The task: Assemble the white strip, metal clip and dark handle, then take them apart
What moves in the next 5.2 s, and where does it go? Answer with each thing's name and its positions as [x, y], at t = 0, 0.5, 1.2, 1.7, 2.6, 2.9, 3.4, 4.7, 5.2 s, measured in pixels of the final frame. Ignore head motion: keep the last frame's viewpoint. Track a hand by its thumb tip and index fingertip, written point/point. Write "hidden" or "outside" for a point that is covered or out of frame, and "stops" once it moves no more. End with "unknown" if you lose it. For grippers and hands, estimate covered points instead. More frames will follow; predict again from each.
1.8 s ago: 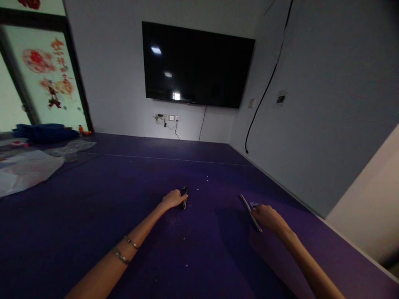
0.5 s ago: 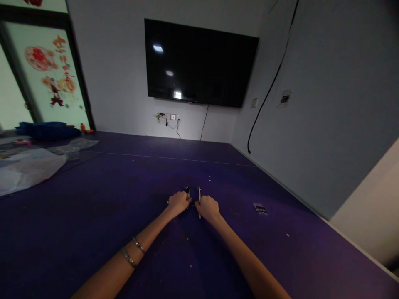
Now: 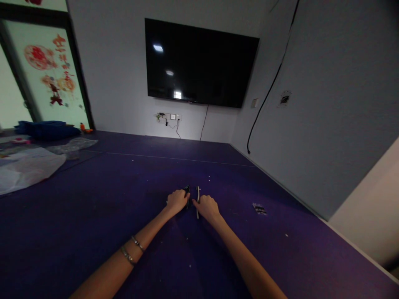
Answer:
small dark metal clip (blade cartridge): [259, 208] [260, 208] [261, 208] [253, 204] [208, 196] [207, 195] hidden [207, 196] [207, 196]
left hand: [189, 194]/[185, 198] [186, 193]/[184, 199] [186, 194]/[184, 200] [186, 194]/[184, 200] [185, 195]/[184, 200] [186, 194]/[184, 200] [186, 194]/[184, 200] [177, 188]/[175, 184] unknown
right hand: [195, 200]/[200, 203] [245, 206]/[236, 197] [266, 214]/[255, 202] [255, 208]/[249, 197] [209, 200]/[205, 189] [208, 199]/[205, 187] [197, 197]/[198, 199] [223, 197]/[221, 191] [224, 200]/[221, 194]

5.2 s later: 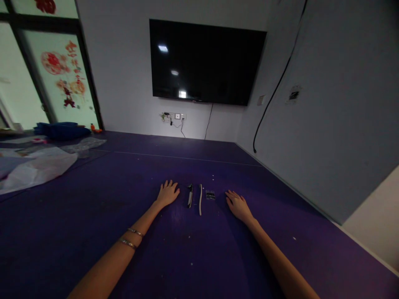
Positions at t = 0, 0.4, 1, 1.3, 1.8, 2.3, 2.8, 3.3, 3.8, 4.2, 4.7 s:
dark and silver razor handle: [190, 196] [190, 196] [191, 195] [191, 197] [188, 193] [179, 192] [178, 192] [178, 194] [178, 193] [182, 183] [197, 182]

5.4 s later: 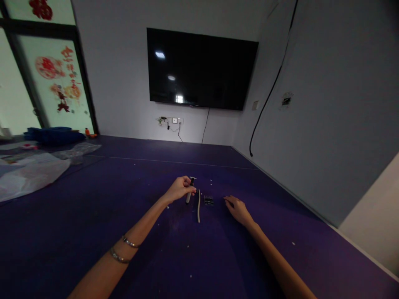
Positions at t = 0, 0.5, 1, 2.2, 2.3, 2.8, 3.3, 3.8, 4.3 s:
white plastic strip: [199, 206] [199, 206] [207, 186] [209, 180] [209, 178] [210, 180] [209, 182] [212, 179] [213, 181]
left hand: [197, 189]/[191, 185] [197, 191]/[193, 187] [199, 191]/[194, 187] [203, 192]/[196, 187] stops
right hand: [227, 201]/[223, 198] [196, 202]/[201, 206] [210, 191]/[210, 200] [221, 182]/[216, 178] [221, 181]/[217, 178] [224, 183]/[218, 179] stops

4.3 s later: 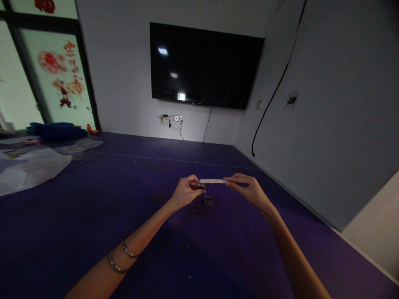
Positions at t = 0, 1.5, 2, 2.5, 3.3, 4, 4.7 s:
white plastic strip: [214, 181] [212, 183] [214, 181] [210, 184] [224, 165] [226, 169] [217, 194]
left hand: [206, 192]/[199, 188] [204, 191]/[198, 187] [204, 192]/[198, 188] [204, 193]/[198, 190] [201, 183]/[199, 182] [199, 182]/[200, 183] [202, 185]/[200, 185]
right hand: [227, 184]/[223, 179] [226, 185]/[221, 181] [226, 184]/[222, 181] [224, 185]/[219, 182] [233, 175]/[229, 170] [228, 179]/[226, 170] [220, 201]/[216, 189]

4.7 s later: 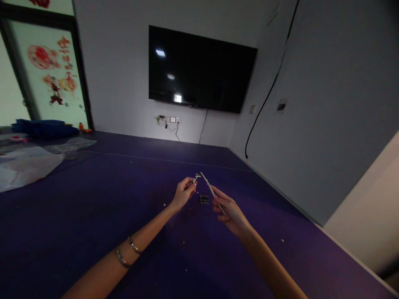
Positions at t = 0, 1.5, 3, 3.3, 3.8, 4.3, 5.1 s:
white plastic strip: [212, 192] [212, 195] [211, 204] [209, 203] [208, 204] [208, 205] [228, 165]
dark and silver razor handle: [193, 182] [196, 183] [199, 188] [199, 188] [199, 188] [197, 188] [192, 183]
left hand: [198, 184]/[196, 184] [200, 186]/[198, 187] [204, 191]/[200, 193] [203, 191]/[200, 192] [203, 191]/[199, 192] [202, 190]/[199, 192] [196, 182]/[198, 183]
right hand: [214, 198]/[211, 188] [214, 205]/[211, 194] [212, 213]/[211, 201] [210, 213]/[210, 201] [208, 213]/[208, 201] [208, 213]/[209, 201] [224, 177]/[225, 167]

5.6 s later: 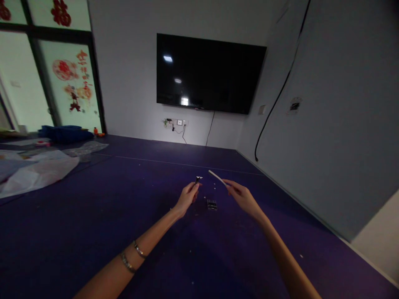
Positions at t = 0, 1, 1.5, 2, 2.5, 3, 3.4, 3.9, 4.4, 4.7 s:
white plastic strip: [219, 179] [214, 184] [212, 182] [212, 183] [222, 176] [201, 194] [203, 196] [205, 198] [210, 197] [213, 197]
dark and silver razor handle: [196, 184] [203, 193] [203, 192] [204, 191] [202, 188] [197, 189] [198, 189] [200, 190] stops
left hand: [199, 184]/[201, 186] [203, 190]/[203, 200] [203, 187]/[201, 198] [204, 188]/[202, 200] [204, 186]/[203, 196] [200, 188]/[198, 195] [202, 189]/[199, 196] [204, 192]/[202, 198] stops
right hand: [227, 188]/[223, 180] [223, 192]/[217, 185] [222, 192]/[217, 185] [223, 192]/[217, 185] [221, 186]/[218, 183] [201, 200]/[199, 207] [203, 200]/[201, 209] [205, 204]/[204, 213] [208, 207]/[205, 214] [210, 208]/[207, 215]

